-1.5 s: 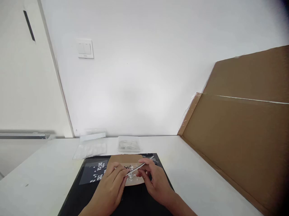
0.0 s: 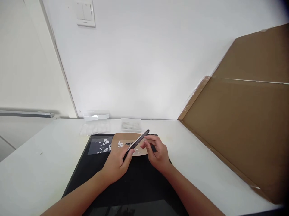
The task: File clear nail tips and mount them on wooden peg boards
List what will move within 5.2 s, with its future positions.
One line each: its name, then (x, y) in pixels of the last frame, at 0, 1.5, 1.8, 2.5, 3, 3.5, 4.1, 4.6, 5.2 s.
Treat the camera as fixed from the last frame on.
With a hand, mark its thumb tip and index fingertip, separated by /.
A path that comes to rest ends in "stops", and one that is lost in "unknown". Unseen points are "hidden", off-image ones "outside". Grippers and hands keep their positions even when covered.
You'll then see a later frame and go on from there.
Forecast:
clear nail tip: (144, 139) (144, 140) (138, 145) (147, 136) (147, 136) (147, 137) (144, 139) (142, 141) (139, 143)
left hand: (132, 150)/(133, 155) (134, 151)/(136, 157) (134, 150)/(133, 159) (134, 152)/(135, 159) (134, 154)/(138, 160) (135, 155)/(139, 158) (134, 151)/(134, 160) (133, 151)/(131, 162) (132, 151)/(135, 157)
right hand: (146, 142)/(145, 137) (146, 140)/(145, 141) (141, 145)/(140, 147) (148, 137)/(149, 138) (147, 137)/(148, 139) (147, 137)/(148, 139) (145, 140)/(145, 142) (142, 143)/(142, 145) (141, 144)/(140, 145)

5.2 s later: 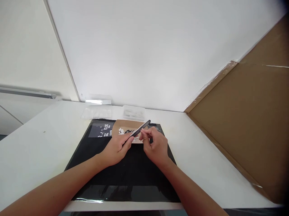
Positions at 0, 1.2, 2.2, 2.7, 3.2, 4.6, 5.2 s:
clear nail tip: (141, 131) (143, 130) (144, 129) (147, 128) (149, 125) (137, 134) (138, 133)
right hand: (143, 131)/(142, 133) (145, 131)/(143, 134) (145, 131)/(144, 134) (148, 129)/(146, 131) (151, 127)/(150, 128) (139, 137)/(138, 137) (141, 136)/(139, 137)

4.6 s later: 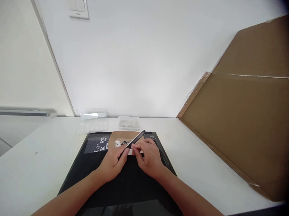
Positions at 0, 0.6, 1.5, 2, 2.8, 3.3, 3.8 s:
clear nail tip: (132, 145) (133, 145) (144, 135) (144, 135) (135, 143) (135, 143) (133, 146)
right hand: (134, 148)/(133, 148) (136, 146)/(134, 148) (145, 137)/(143, 138) (146, 136)/(144, 137) (137, 145)/(136, 146) (137, 145)/(136, 146) (136, 147)/(134, 148)

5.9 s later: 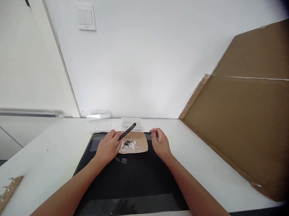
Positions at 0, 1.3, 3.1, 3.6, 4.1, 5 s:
wooden peg board: (9, 193) (9, 193) (9, 193) (64, 177) (97, 166) (138, 175)
clear nail tip: (150, 132) (150, 132) (149, 131) (146, 134) (146, 135) (141, 140)
right hand: (153, 132)/(151, 132) (152, 133)/(150, 132) (150, 132)/(148, 131) (148, 134)/(146, 133) (147, 135)/(145, 134) (142, 140)/(141, 140)

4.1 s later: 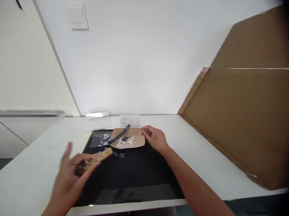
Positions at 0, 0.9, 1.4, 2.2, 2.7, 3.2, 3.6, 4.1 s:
wooden peg board: (94, 161) (133, 167) stops
clear nail tip: (142, 130) (138, 135) (137, 136) (136, 137) (135, 137) stops
left hand: (92, 165)/(89, 158) (134, 173)/(137, 163) (134, 167)/(136, 168) (133, 167)/(134, 163) (131, 167)/(131, 165) (131, 167)/(130, 167) (130, 171)/(132, 161) (128, 171)/(128, 163)
right hand: (143, 131)/(141, 130) (138, 136)/(137, 136) (137, 138)/(136, 135) (137, 139)/(135, 136) stops

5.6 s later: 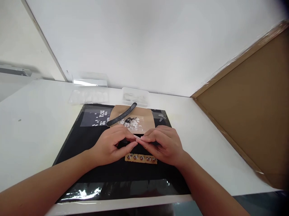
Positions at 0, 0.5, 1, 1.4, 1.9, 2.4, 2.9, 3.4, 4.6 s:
clear nail tip: (138, 139) (138, 140) (138, 148) (140, 148) (137, 145) (134, 157) (130, 156) (130, 156) (138, 140)
left hand: (135, 142)/(136, 140) (135, 140)/(138, 142) (136, 145)/(139, 147) (138, 149)/(140, 150) (137, 148)/(136, 153) (126, 141)/(128, 149) (127, 153)/(129, 160) (125, 150)/(128, 157) (126, 150)/(135, 140)
right hand: (140, 141)/(146, 143) (141, 143)/(146, 146) (139, 151)/(146, 152) (135, 150)/(146, 149) (137, 149)/(138, 142) (133, 167)/(137, 153) (130, 168)/(133, 154) (130, 165)/(134, 154) (139, 145)/(135, 139)

